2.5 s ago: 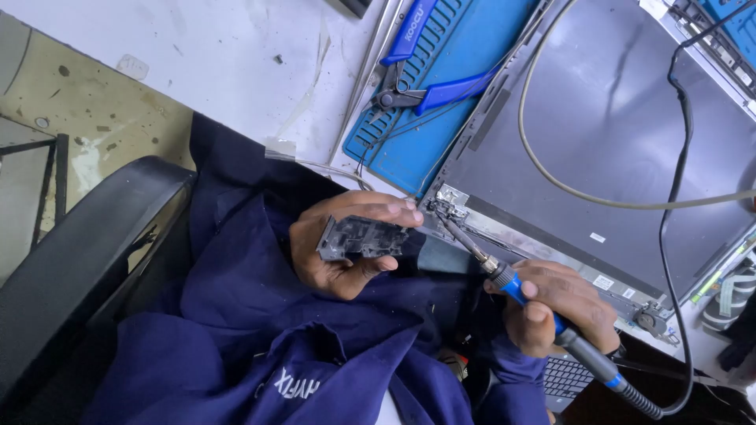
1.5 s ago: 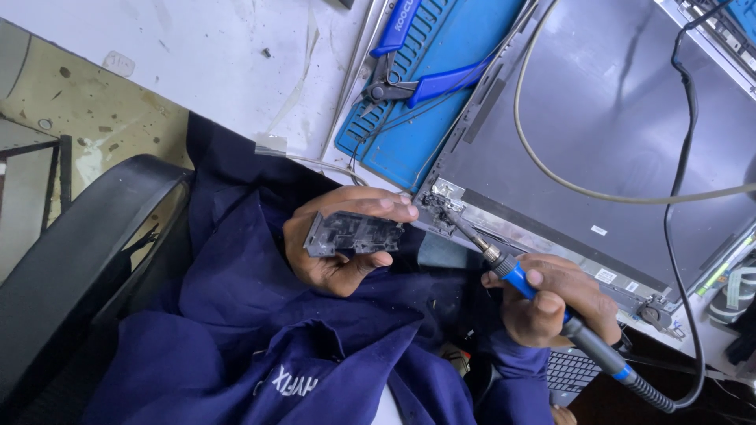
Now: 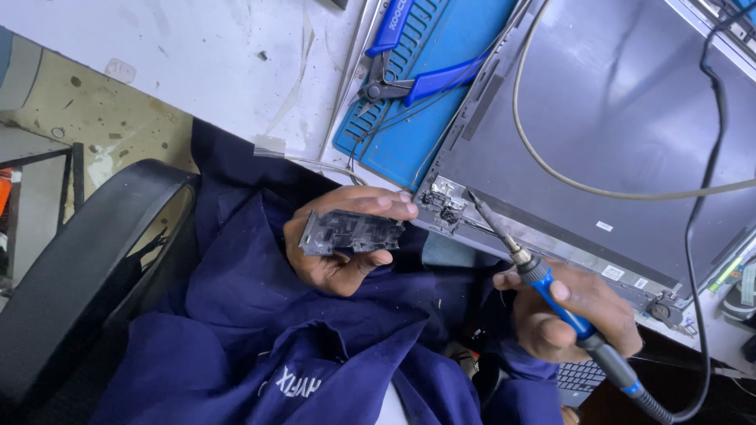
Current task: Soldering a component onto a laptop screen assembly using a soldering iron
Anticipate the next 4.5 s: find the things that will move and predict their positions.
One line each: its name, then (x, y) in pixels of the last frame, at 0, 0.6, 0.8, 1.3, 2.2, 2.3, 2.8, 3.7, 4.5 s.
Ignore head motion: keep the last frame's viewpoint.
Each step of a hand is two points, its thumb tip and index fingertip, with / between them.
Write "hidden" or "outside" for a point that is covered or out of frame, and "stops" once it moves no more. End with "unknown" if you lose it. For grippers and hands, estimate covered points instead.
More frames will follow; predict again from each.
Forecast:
blue soldering iron: (567, 313) (501, 335) (498, 330) (498, 334) (515, 339) (509, 335) (504, 329) (575, 291) (537, 290)
flat black plastic piece: (350, 233) (354, 241) (352, 242) (351, 242) (353, 240) (354, 239) (353, 239) (358, 245) (350, 271)
left hand: (388, 255)/(384, 202) (396, 260)/(393, 207) (394, 260)/(392, 208) (392, 261)/(390, 209) (393, 259)/(390, 206) (394, 260)/(391, 206) (393, 262)/(392, 207) (393, 264)/(383, 217) (376, 237)/(376, 219)
right hand: (556, 342)/(564, 294) (480, 325)/(498, 315) (477, 314)/(493, 310) (478, 321)/(495, 315) (491, 326)/(510, 316) (491, 322)/(510, 315) (484, 314)/(501, 311) (536, 278)/(557, 266) (497, 285)/(505, 262)

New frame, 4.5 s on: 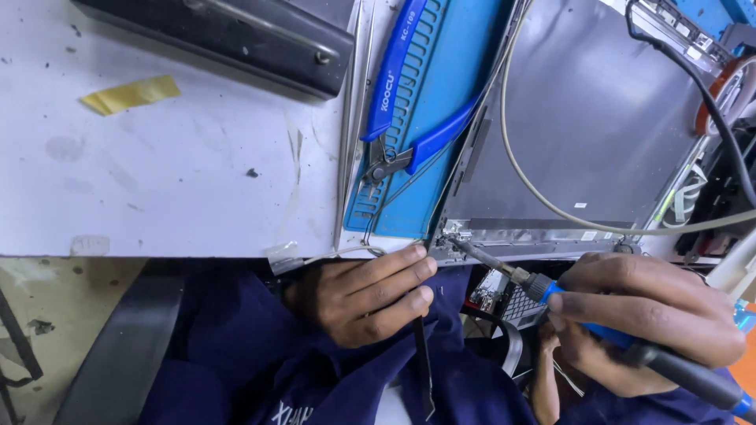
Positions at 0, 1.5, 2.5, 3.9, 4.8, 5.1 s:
blue soldering iron: (597, 325) (603, 326) (586, 328) (590, 333) (621, 401) (525, 383)
flat black plastic piece: (423, 354) (420, 347) (420, 347) (415, 340) (409, 351) (411, 345)
left hand: (430, 307)/(428, 294) (433, 295)/(427, 289) (432, 294)/(426, 288) (431, 292)/(426, 284) (432, 316)/(423, 300) (434, 315)/(424, 298)
right hand: (556, 323)/(557, 301) (556, 307)/(563, 290) (535, 315)/(548, 290) (561, 333)/(584, 315) (595, 381)/(622, 373) (500, 363)/(516, 352)

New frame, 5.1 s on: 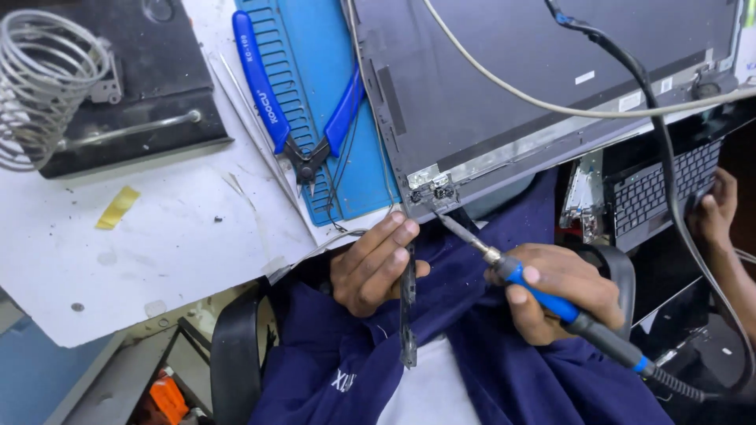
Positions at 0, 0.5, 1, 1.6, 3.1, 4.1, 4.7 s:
blue soldering iron: (550, 302) (522, 303) (514, 304) (517, 310) (516, 311) (507, 312) (502, 315)
right hand: (519, 290)/(529, 274) (489, 289)/(499, 274) (479, 290)/(495, 274) (482, 294)/(498, 279) (481, 292)/(494, 280) (475, 291)/(491, 279) (471, 293)/(489, 286)

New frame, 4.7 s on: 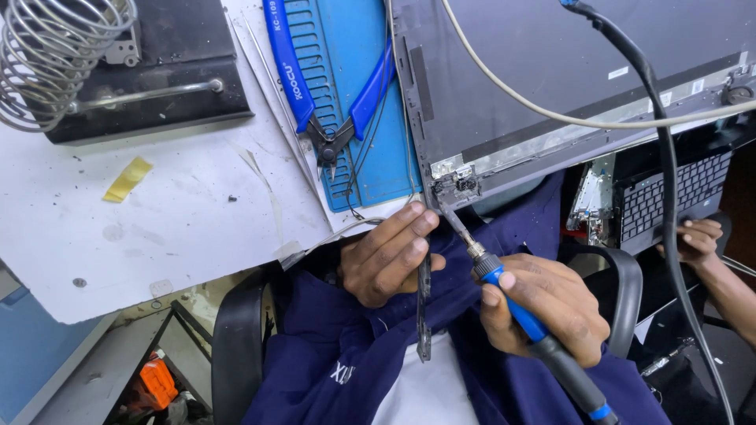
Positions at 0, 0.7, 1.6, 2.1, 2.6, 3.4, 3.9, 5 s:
blue soldering iron: (523, 314) (522, 315) (580, 205) (577, 203) (582, 198) (588, 204) (586, 197) (582, 214)
right hand: (491, 290)/(510, 284) (488, 288)/(505, 282) (553, 204)/(550, 193) (552, 201)/(549, 192) (556, 197)/(553, 186) (561, 202)/(559, 190) (561, 199)/(557, 186) (545, 219)/(558, 203)

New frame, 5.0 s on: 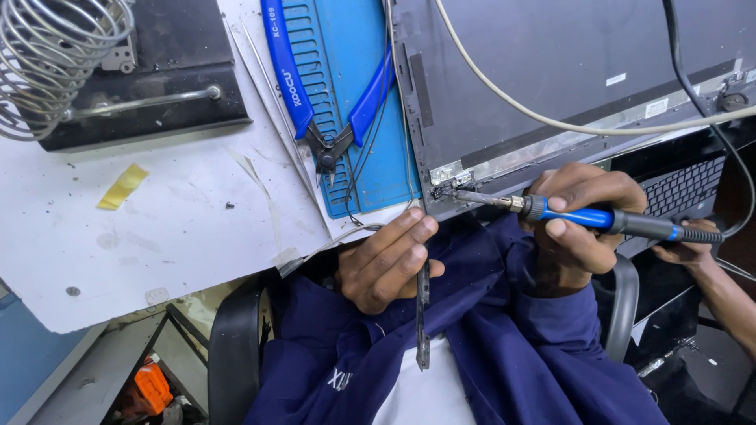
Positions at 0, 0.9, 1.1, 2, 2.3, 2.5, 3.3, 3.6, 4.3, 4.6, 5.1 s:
blue soldering iron: (586, 218) (587, 221) (588, 222) (598, 205) (589, 196) (589, 192) (593, 201) (592, 200) (597, 200) (596, 207) (617, 209)
right hand: (548, 223)/(561, 208) (550, 227)/(562, 214) (546, 230)/(558, 215) (571, 205)/(573, 195) (563, 193)/(568, 189) (563, 185)/(563, 181) (570, 187)/(564, 189) (571, 187)/(563, 188) (576, 185)/(569, 188) (570, 195)/(568, 193) (589, 208)/(595, 193)

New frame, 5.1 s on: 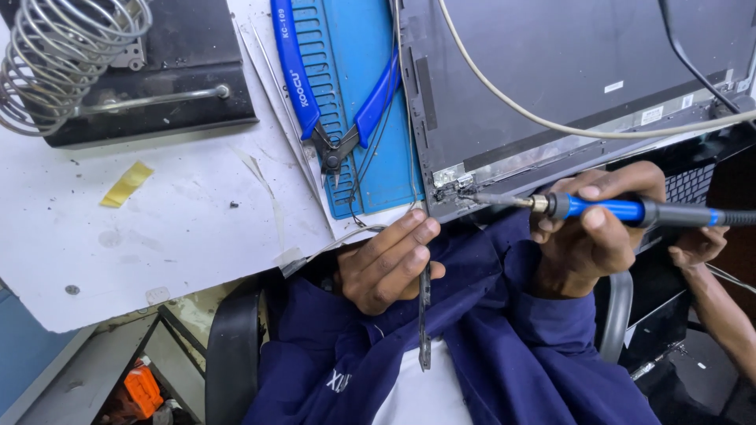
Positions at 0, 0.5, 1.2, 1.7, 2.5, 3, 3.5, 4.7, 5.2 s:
blue soldering iron: (615, 211) (581, 220) (575, 222) (571, 226) (577, 222) (572, 225) (568, 227) (593, 128) (584, 117)
right hand: (589, 210)/(594, 195) (549, 222)/(561, 209) (546, 226)/(555, 213) (541, 232)/(551, 220) (548, 225)/(552, 216) (544, 230)/(550, 215) (536, 231)/(544, 219) (579, 131)/(569, 128) (562, 112)/(571, 116)

